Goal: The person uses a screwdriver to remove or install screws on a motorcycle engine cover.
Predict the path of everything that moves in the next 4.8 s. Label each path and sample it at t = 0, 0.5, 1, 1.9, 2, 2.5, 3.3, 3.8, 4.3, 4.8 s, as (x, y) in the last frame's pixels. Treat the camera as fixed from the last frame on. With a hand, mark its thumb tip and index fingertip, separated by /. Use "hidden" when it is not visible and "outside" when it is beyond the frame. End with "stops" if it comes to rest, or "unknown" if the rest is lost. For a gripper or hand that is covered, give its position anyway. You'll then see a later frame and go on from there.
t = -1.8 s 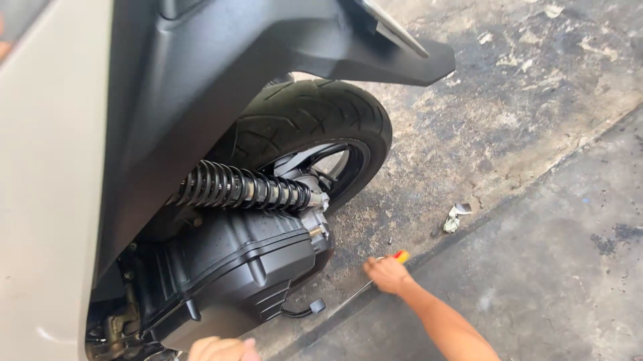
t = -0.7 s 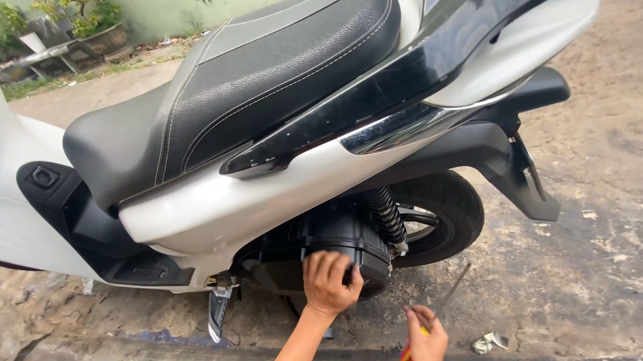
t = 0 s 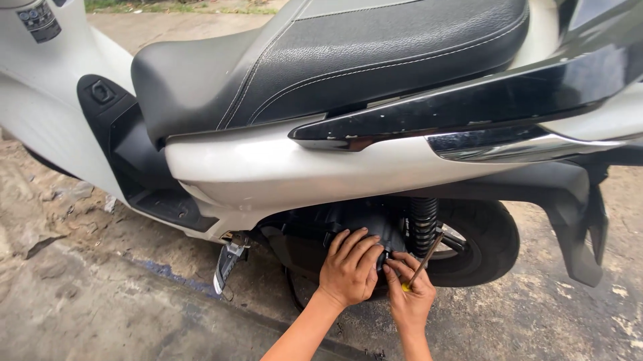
long screwdriver with yellow and red handle: (412, 280) (407, 281) (411, 285) outside outside outside outside outside outside outside
left hand: (375, 260)/(379, 244) (376, 262)/(379, 247) (369, 275)/(376, 260) (376, 288)/(365, 256) (377, 288)/(364, 256) (378, 283)/(365, 260) (367, 287)/(379, 272) (369, 288)/(375, 268) (370, 290)/(377, 270) (372, 296)/(382, 279)
right hand: (385, 270)/(389, 262) (385, 268)/(388, 261) (385, 266)/(395, 266) outside outside outside/(337, 360) outside outside outside outside

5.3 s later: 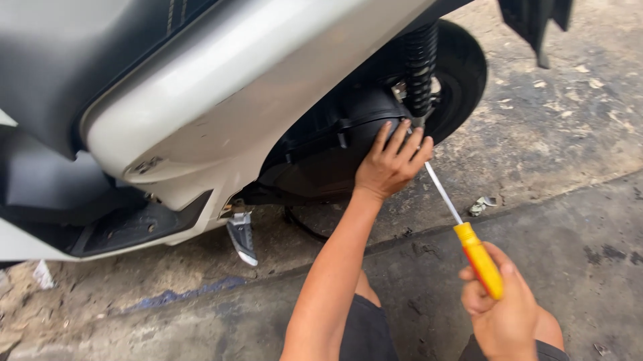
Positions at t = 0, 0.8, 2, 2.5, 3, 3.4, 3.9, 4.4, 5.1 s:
long screwdriver with yellow and red handle: (463, 231) (451, 235) (451, 232) (446, 228) (449, 228) (450, 228) (445, 230) (440, 231) (447, 230)
left hand: (423, 148)/(425, 132) (425, 151)/(425, 136) (419, 150)/(415, 130) (422, 152)/(417, 129) (420, 151)/(416, 128) (418, 152)/(416, 130) (411, 152)/(419, 132) (409, 152)/(415, 133) (408, 144)/(397, 127)
right hand: (495, 269)/(487, 248) (462, 288)/(477, 253) (463, 279)/(474, 250) (460, 278)/(473, 252) (467, 272)/(477, 247) (460, 279)/(479, 251) (460, 277)/(466, 253) (457, 280)/(464, 254) (484, 267)/(458, 252)

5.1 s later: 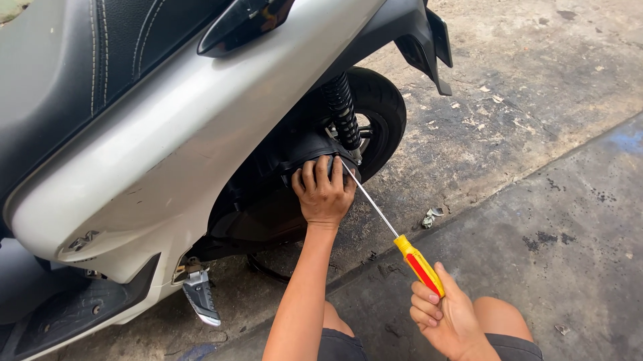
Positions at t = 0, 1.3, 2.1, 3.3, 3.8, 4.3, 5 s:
long screwdriver with yellow and red handle: (401, 242) (461, 216) (434, 194) (426, 195) (430, 198) stops
left hand: (347, 170)/(334, 157) (374, 237)/(374, 231) (365, 262)/(358, 261) (362, 263)/(355, 271) (364, 263)/(359, 268) (323, 268)/(318, 277) (333, 256)/(340, 258)
right hand: (439, 268)/(415, 259) (445, 242)/(445, 231) (438, 215)/(431, 207) (432, 216)/(423, 205) (436, 222)/(427, 209) stops

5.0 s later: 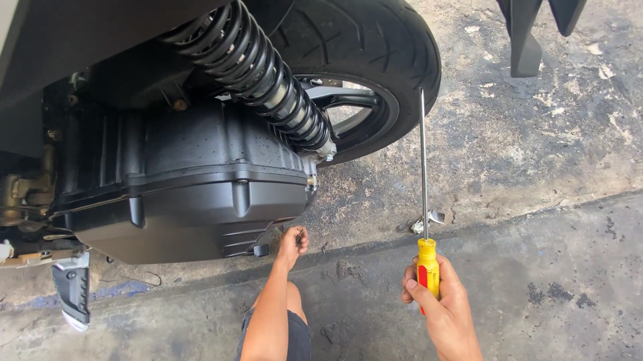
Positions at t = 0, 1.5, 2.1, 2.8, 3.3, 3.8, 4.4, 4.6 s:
long screwdriver with yellow and red handle: (427, 246) (316, 309) outside outside outside (225, 353) outside outside
small dark screw: hidden (136, 298) (132, 242) (149, 211) (151, 208) (155, 200) (101, 192) (121, 197)
left hand: (298, 231)/(306, 236) (118, 300)/(134, 291) (124, 245)/(141, 245) (144, 223)/(161, 208) (151, 228)/(160, 210) (150, 247)/(171, 236) (139, 285)/(162, 286) (137, 258)/(162, 269)
right hand: (409, 285)/(412, 261) (330, 331)/(322, 305) outside outside outside outside outside outside

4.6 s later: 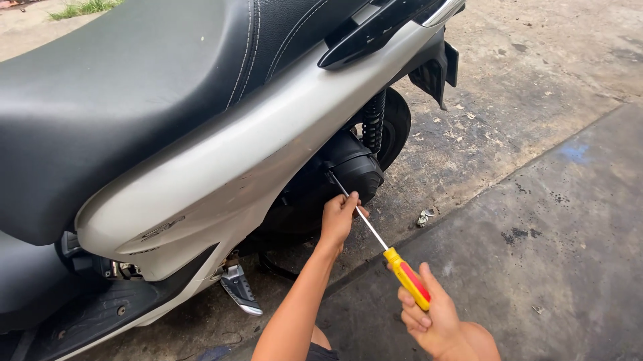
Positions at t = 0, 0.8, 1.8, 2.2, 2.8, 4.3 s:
left hand: (353, 195)/(360, 203) (344, 180)/(355, 199) (344, 181)/(353, 199) (345, 183)/(356, 203) (360, 191)/(358, 205) (346, 184)/(354, 199)
right hand: (420, 272)/(398, 270) (423, 274)/(405, 267) (424, 278)/(412, 274) (427, 269)/(403, 266) (425, 275)/(415, 267) (424, 274)/(404, 273)

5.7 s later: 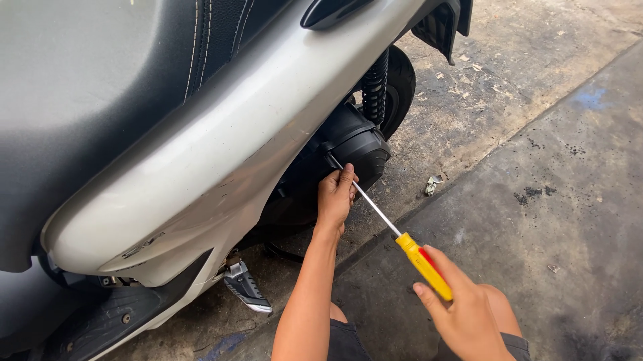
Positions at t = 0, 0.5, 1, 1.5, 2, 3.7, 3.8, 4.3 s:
handful of small dark screws: hidden hidden hidden hidden hidden (323, 281) (315, 282) (310, 280)
left hand: (349, 166)/(356, 184) (348, 167)/(356, 183) (352, 170)/(356, 184) (355, 172)/(357, 186) (351, 171)/(357, 185) (311, 269)/(314, 256) (302, 267)/(309, 257) (301, 268)/(303, 256)
right hand: (426, 281)/(423, 253) (432, 264)/(407, 254) (434, 254)/(403, 257) (417, 259)/(403, 247) (407, 262)/(410, 237) unknown

